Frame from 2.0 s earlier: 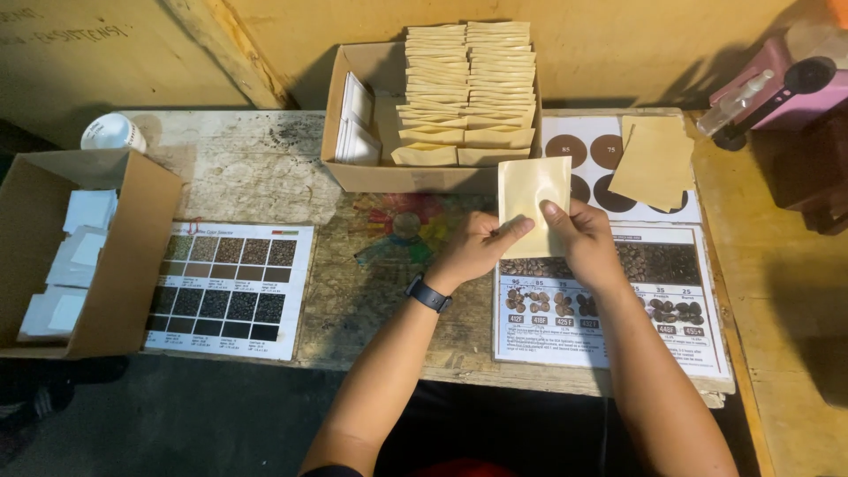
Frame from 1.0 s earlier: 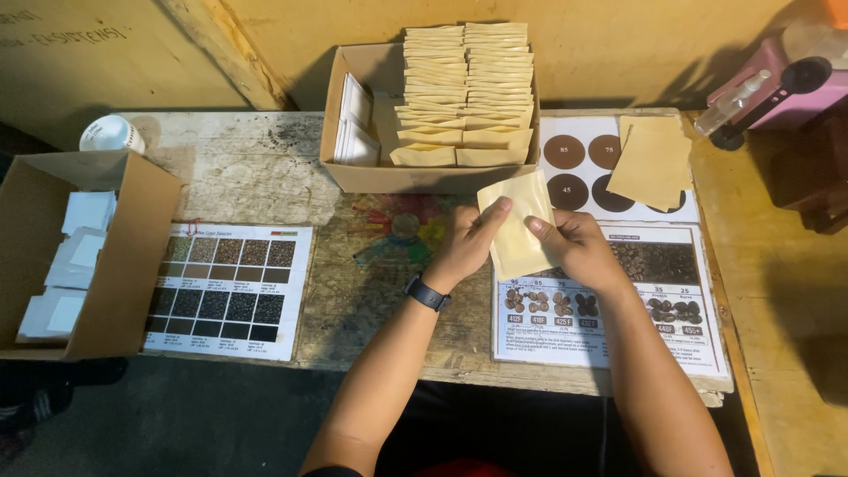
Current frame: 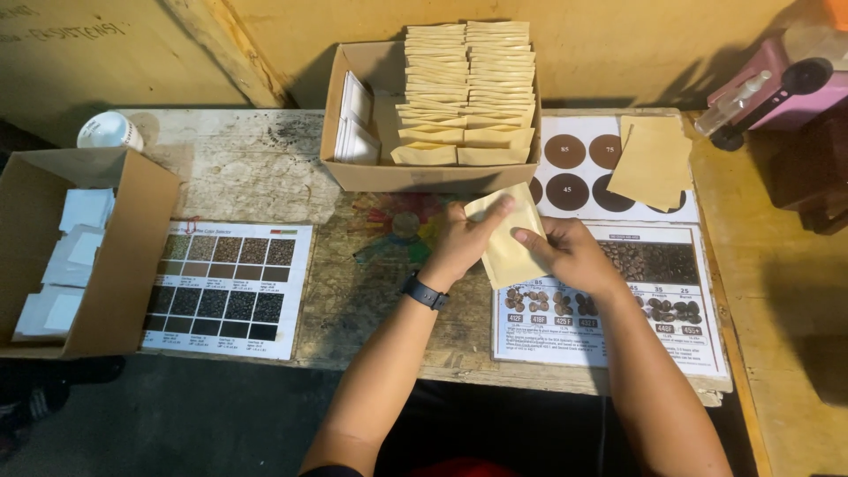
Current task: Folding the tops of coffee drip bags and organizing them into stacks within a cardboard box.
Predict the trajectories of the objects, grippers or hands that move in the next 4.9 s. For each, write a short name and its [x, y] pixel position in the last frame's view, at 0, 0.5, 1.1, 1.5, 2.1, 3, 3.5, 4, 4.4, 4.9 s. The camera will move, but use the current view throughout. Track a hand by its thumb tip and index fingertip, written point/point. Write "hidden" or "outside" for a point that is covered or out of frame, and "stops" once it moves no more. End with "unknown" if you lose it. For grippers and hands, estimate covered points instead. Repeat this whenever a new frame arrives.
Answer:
kraft paper pouch: [509, 236] [508, 241] [505, 254] [506, 243] [508, 237] [512, 240] [513, 233] [523, 215] [524, 206] [507, 217]
left hand: [510, 211]/[498, 220] [506, 212]/[497, 220] [524, 227]/[514, 215] [500, 206]/[494, 206] [503, 204]/[496, 190] [506, 215]/[496, 223] [522, 226]/[505, 228] [520, 217]/[505, 209] [521, 210]/[507, 209] [529, 222]/[510, 215]
right hand: [520, 239]/[524, 257] [517, 243]/[523, 261] [512, 254]/[517, 267] [506, 247]/[505, 250] [525, 243]/[518, 243] [522, 245]/[518, 246] [526, 241]/[522, 243] [536, 224]/[534, 224] [527, 221]/[526, 219] [517, 234]/[515, 234]

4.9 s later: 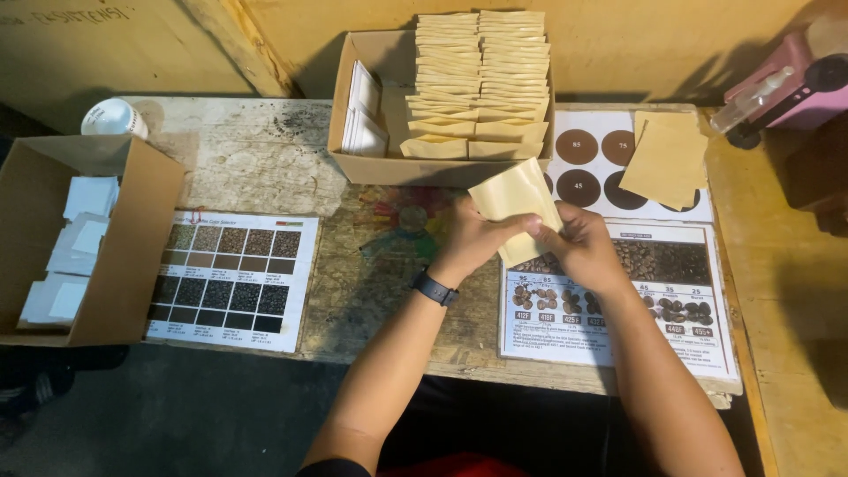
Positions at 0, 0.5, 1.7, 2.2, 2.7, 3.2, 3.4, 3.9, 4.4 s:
kraft paper pouch: [517, 212] [511, 214] [546, 186] [518, 210] [513, 214] [510, 215] [504, 225] [512, 209] [516, 217]
left hand: [539, 217]/[520, 209] [536, 203]/[516, 194] [526, 205]/[521, 216] [537, 211]/[518, 222] [535, 203]/[518, 201] [525, 208]/[508, 207] [512, 189]/[504, 202] [513, 208]/[502, 214] [538, 215]/[521, 205]
right hand: [526, 230]/[525, 230] [516, 234]/[517, 232] [541, 206]/[542, 206] [526, 233]/[529, 230] [517, 238]/[516, 232] [515, 238]/[514, 230] [509, 244]/[507, 234] [519, 239]/[518, 238] [524, 245]/[520, 245]

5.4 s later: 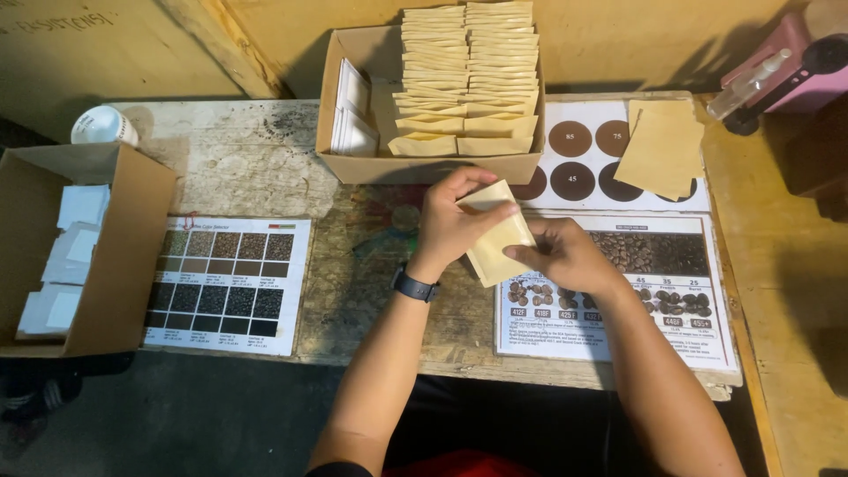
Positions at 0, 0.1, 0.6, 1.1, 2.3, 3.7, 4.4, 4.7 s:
kraft paper pouch: [496, 233] [496, 235] [496, 234] [496, 240] [495, 239] [511, 204] [523, 189] [522, 191]
left hand: [515, 207]/[495, 177] [520, 222]/[500, 186] [510, 211]/[496, 188] [502, 203]/[497, 191] [503, 222]/[506, 206] [496, 180]/[497, 175] [510, 193]/[489, 228] [531, 233]/[516, 211]
right hand: [509, 253]/[501, 248] [511, 255]/[504, 251] [507, 252]/[502, 252] [509, 255]/[503, 257] [512, 251]/[508, 253] [518, 228]/[516, 227] [521, 216]/[523, 220] [522, 216]/[525, 223]

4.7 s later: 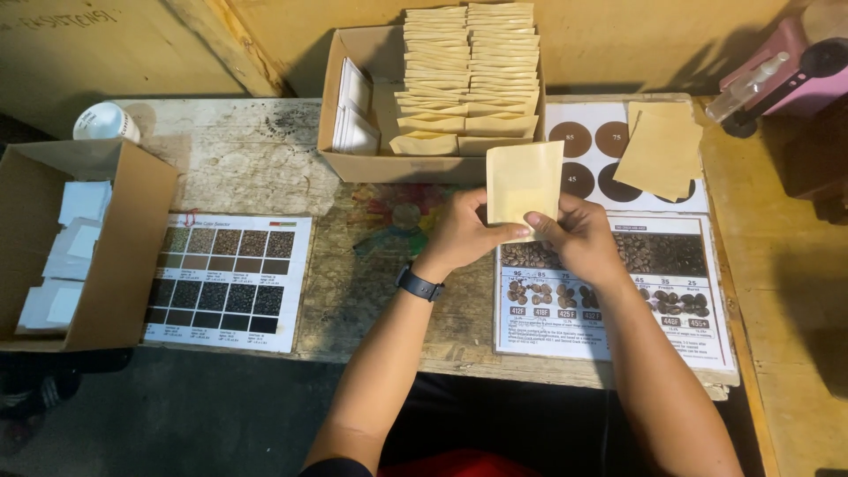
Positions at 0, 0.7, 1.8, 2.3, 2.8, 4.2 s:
kraft paper pouch: [523, 191] [501, 206] [507, 156] [507, 200] [373, 138] [385, 47]
left hand: [532, 232]/[517, 210] [505, 204]/[490, 216] [495, 185]/[484, 199] [508, 209]/[498, 205] [361, 141]/[344, 118] [372, 42]/[365, 6]
right hand: [523, 216]/[526, 223] [510, 238]/[510, 235] [516, 221]/[517, 225] [516, 222]/[519, 240] [511, 219]/[514, 215] [505, 232]/[505, 224]

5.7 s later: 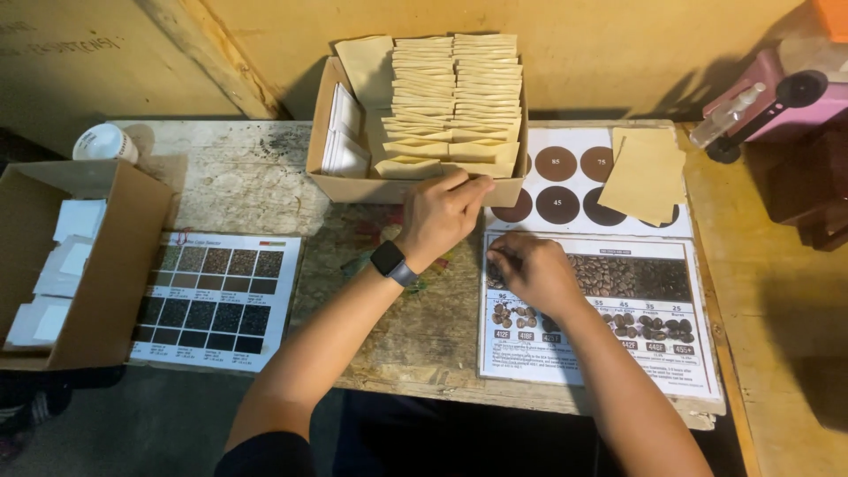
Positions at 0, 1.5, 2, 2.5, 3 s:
white drip coffee bag: [346, 111] [346, 111] [346, 111] [349, 109] [330, 87]
left hand: [483, 186]/[496, 182] [86, 390]/[80, 395] [299, 139]/[298, 140] [346, 116]/[345, 112] [312, 86]/[310, 90]

